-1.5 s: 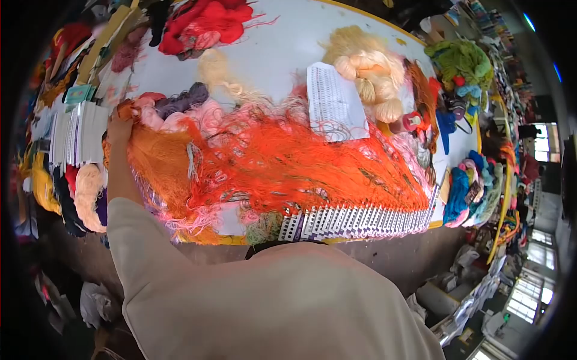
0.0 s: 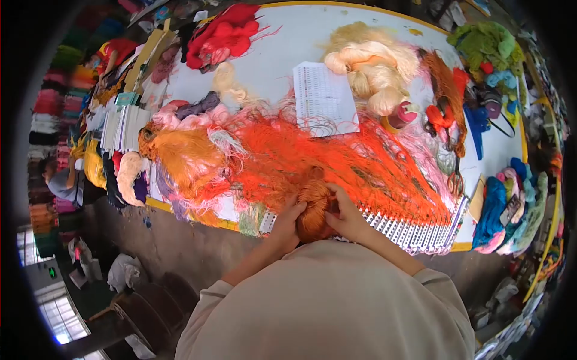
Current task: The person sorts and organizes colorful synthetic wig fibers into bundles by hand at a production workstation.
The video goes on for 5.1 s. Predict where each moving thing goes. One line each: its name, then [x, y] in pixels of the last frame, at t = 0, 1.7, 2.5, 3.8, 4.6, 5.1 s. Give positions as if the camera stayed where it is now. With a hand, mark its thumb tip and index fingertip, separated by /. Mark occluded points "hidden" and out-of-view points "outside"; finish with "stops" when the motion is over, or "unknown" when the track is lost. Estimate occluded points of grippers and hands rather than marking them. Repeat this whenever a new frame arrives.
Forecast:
rust-orange fiber hank: [313, 205] [241, 225] [197, 208] [239, 211] [227, 208] [220, 213]
golden-orange loose fiber bundle: [188, 157] [188, 157] [189, 152] [196, 153] [153, 171] [182, 157]
left hand: [307, 206]/[310, 189] [158, 171]/[161, 168] [151, 156]/[153, 155] [164, 141]/[164, 145] [109, 161]/[110, 160] [157, 136]/[158, 140]
right hand: [328, 212]/[327, 185] [279, 231]/[269, 216] [210, 227]/[204, 212] [257, 227]/[248, 213] [233, 220]/[236, 208] [229, 213]/[226, 197]

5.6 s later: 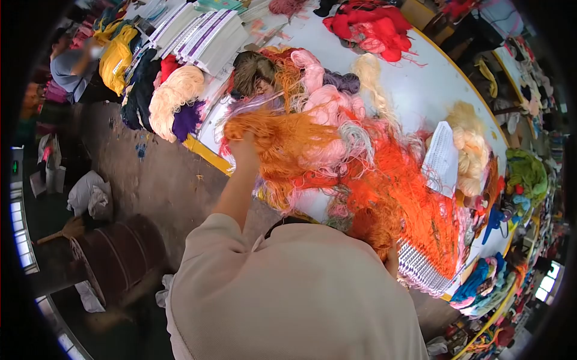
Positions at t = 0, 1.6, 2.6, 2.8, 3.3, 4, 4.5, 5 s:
rust-orange fiber hank: [374, 229] [377, 235] [387, 245] [401, 260] [421, 289] [432, 279] [423, 268] [434, 287]
golden-orange loose fiber bundle: [281, 139] [288, 85] [300, 106] stops
left hand: [250, 130]/[241, 127] [294, 89]/[291, 80] [386, 250]/[380, 236] [398, 261]/[392, 250] [413, 288]/[422, 275] [428, 285]/[440, 263] [441, 277]/[432, 283] [439, 299]/[445, 261]
right hand: [396, 250]/[389, 231] [386, 259]/[386, 244] [392, 258]/[402, 242] [412, 267]/[421, 253] [430, 294]/[438, 285] [437, 276]/[446, 263] [428, 248]/[435, 235] [453, 271]/[461, 258]

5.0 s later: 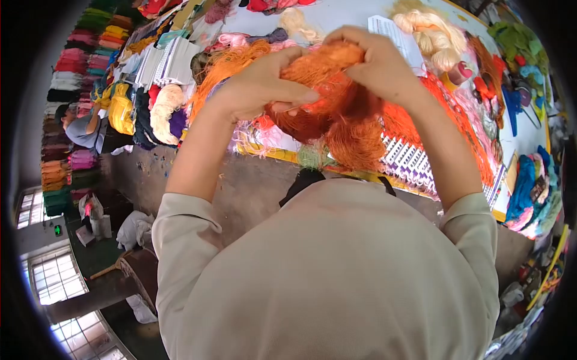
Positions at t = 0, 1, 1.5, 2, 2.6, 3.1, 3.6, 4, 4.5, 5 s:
rust-orange fiber hank: [332, 99] [182, 51] [247, 84] [248, 84] [259, 85] [278, 86] [260, 90] [291, 116] [294, 113] [298, 107]
left hand: [316, 92]/[314, 61] [173, 57]/[230, 18] [260, 69]/[295, 73] [266, 75]/[287, 82] [292, 83]/[302, 87] [304, 91]/[330, 84] [220, 53]/[229, 54] [330, 142]/[326, 147] [338, 133]/[336, 135] [329, 123]/[333, 124]
right hand: [345, 67]/[331, 44] [352, 102]/[366, 84] [279, 85]/[280, 82] [280, 89]/[281, 91] [306, 90]/[304, 91] [347, 93]/[342, 94] [502, 225]/[500, 226] [364, 135]/[366, 135] [345, 133]/[347, 133] [346, 137]/[346, 138]

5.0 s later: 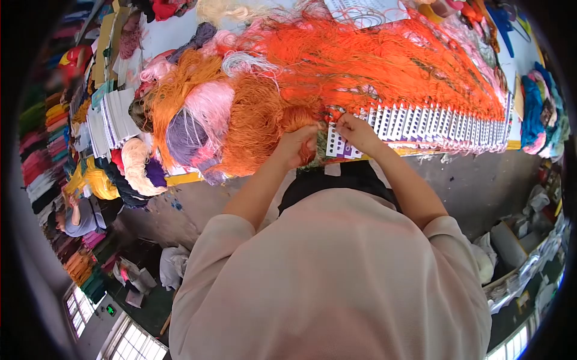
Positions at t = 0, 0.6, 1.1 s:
rust-orange fiber hank: [269, 124] [256, 134] [223, 154]
left hand: [315, 128]/[320, 125] [247, 115]/[249, 115] [199, 126]/[228, 106]
right hand: [340, 131]/[340, 131] [336, 148]/[338, 138] [313, 128]/[313, 130]

